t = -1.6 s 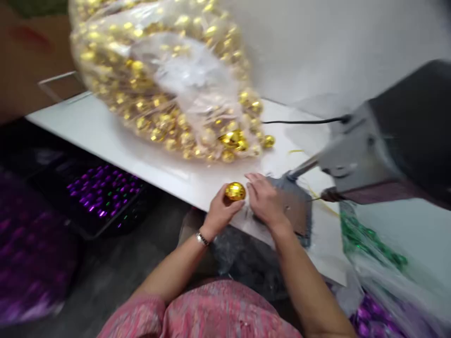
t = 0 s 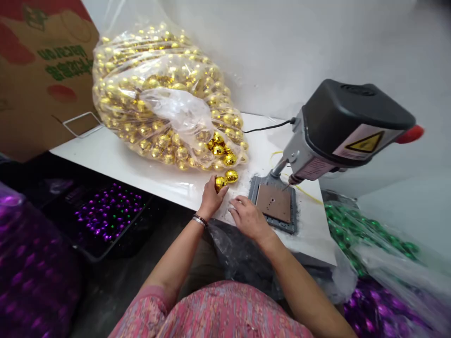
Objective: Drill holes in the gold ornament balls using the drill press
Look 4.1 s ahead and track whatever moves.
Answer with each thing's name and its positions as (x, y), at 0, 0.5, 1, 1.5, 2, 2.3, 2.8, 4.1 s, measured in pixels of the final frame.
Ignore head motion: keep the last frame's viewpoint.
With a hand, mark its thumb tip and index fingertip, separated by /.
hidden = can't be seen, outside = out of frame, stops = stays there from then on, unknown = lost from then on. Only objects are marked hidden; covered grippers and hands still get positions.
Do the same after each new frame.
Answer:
clear plastic bag of gold balls: (166, 103) (166, 103) (175, 99) (182, 99) (179, 96) stops
gold ornament ball: (221, 183) (235, 183) (232, 180) (235, 181) (239, 181) (241, 182) (242, 179) (239, 193)
gold ornament ball: (231, 177) (231, 177) (235, 171) (239, 170) (243, 170) stops
left hand: (227, 185)/(218, 174) (231, 189)/(227, 177) (214, 171)/(221, 161) (216, 177)/(216, 180) (221, 185)/(228, 176) (228, 191)/(232, 183) (248, 185)/(240, 176) (244, 199)/(235, 183)
right hand: (230, 207)/(228, 200) (248, 221)/(244, 214) (225, 183)/(228, 174) (230, 173)/(237, 161) (231, 180)/(238, 165) (241, 192)/(241, 175) (348, 194)/(334, 185) (358, 124)/(355, 134)

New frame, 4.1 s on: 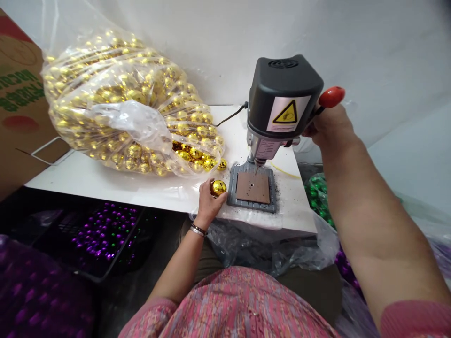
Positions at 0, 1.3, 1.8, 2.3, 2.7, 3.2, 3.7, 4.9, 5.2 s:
drill press lever with red knob: (330, 98) (330, 98) (330, 98) (330, 98) (330, 98) (330, 98) (330, 98) (333, 141) (324, 160)
gold ornament ball: (218, 188) (212, 194) (226, 190) (233, 182) (258, 177) (266, 179) (268, 180) (255, 180) (256, 180)
left hand: (224, 192)/(214, 179) (210, 189)/(214, 188) (221, 187)/(222, 186) (228, 180)/(227, 181) (250, 182)/(246, 173) (253, 186)/(250, 172) (256, 185)/(251, 171) (255, 189)/(250, 171) (255, 189)/(250, 171)

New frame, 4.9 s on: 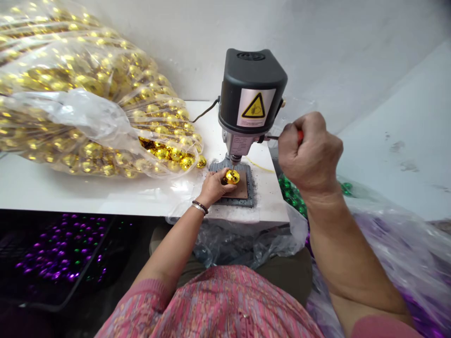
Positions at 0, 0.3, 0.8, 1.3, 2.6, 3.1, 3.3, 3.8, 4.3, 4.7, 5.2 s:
drill press lever with red knob: (299, 137) (292, 155) (287, 163) (284, 169) (307, 113) (301, 109) (299, 108) (299, 112) (298, 111) (301, 111) (298, 112)
gold ornament ball: (232, 177) (232, 177) (233, 177) (234, 178) (223, 214) (229, 230) (232, 244) stops
gold ornament ball: (201, 162) (201, 162) (201, 162) (201, 162) (201, 162) (201, 162) (201, 162) (201, 162) (208, 167) (192, 197) (198, 204)
left hand: (234, 186)/(228, 168) (234, 186)/(229, 168) (234, 186)/(229, 169) (235, 188)/(230, 169) (221, 237)/(220, 211) (224, 250)/(229, 239) unknown
right hand: (289, 124)/(288, 131) (281, 144)/(282, 151) (277, 154)/(278, 154) (273, 161)/(276, 159) (301, 94)/(306, 104) (308, 83)/(303, 94) (313, 83)/(292, 93) (299, 89)/(296, 105) (291, 89)/(297, 104) (295, 87)/(291, 105) (291, 94)/(294, 102)

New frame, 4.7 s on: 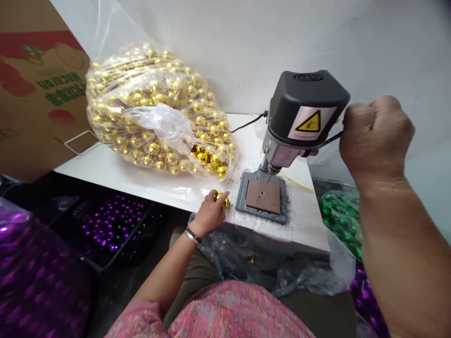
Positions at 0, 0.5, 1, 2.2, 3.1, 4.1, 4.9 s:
drill press lever with red knob: (361, 127) (357, 128) (359, 113) (354, 105) (349, 169) (334, 186) (367, 135)
gold ornament ball: (222, 200) (228, 207) (230, 199) (254, 185) (260, 188) (262, 189) (259, 199)
left hand: (220, 211)/(226, 193) (232, 211)/(227, 197) (232, 198)/(232, 195) (266, 194)/(261, 178) (266, 198)/(263, 179) (267, 199)/(264, 179) (261, 209)/(263, 189)
right hand: (355, 102)/(348, 121) (350, 110)/(353, 118) (355, 95)/(355, 109) (362, 86)/(358, 99) (333, 159)/(334, 165) (325, 178)/(322, 175) (356, 114)/(357, 130)

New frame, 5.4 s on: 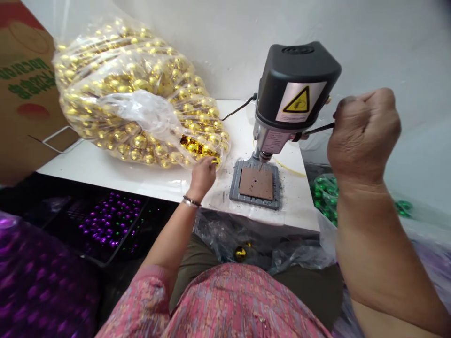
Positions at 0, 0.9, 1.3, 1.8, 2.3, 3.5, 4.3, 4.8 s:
drill press lever with red knob: (354, 120) (352, 126) (351, 124) (350, 122) (354, 119) (322, 169) (355, 124) (353, 130)
gold ornament ball: (215, 161) (227, 174) (246, 177) (248, 173) (252, 175) (256, 176) (252, 190) (260, 251)
left hand: (216, 166)/(220, 161) (225, 172)/(227, 172) (251, 183)/(243, 171) (255, 179)/(253, 169) (259, 182)/(257, 167) (261, 185)/(260, 168) (255, 203)/(257, 181) (214, 156)/(213, 154)
right hand: (351, 93)/(339, 113) (345, 104)/(347, 118) (338, 100)/(342, 118) (331, 99)/(345, 116) (334, 102)/(347, 120) (309, 161)/(310, 160) (345, 103)/(347, 116) (340, 112)/(342, 124)

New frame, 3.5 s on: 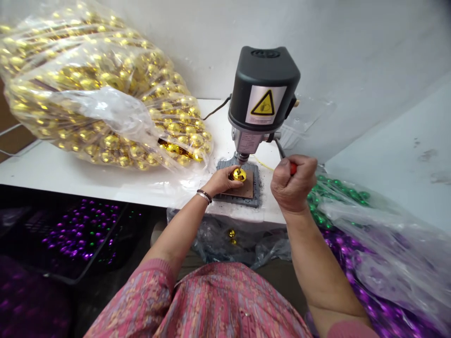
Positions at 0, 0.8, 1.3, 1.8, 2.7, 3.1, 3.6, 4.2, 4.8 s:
drill press lever with red knob: (292, 169) (316, 128) (314, 133) (312, 135) (312, 128) (312, 133) (297, 161) (290, 170) (312, 135)
gold ornament ball: (239, 176) (235, 190) (244, 249) stops
gold ornament ball: hidden hidden hidden (194, 160) (223, 172) (236, 176) (238, 176) (238, 175) (233, 191)
left hand: (242, 184)/(241, 168) (236, 204)/(238, 182) (196, 157)/(195, 155) (202, 163)/(194, 154) unknown
right hand: (281, 162)/(282, 161) (307, 109)/(309, 121) (303, 117)/(305, 128) (303, 117)/(303, 131) (303, 107)/(298, 123) (301, 113)/(300, 127) (284, 151)/(290, 156) (277, 164)/(281, 164) (302, 116)/(310, 127)

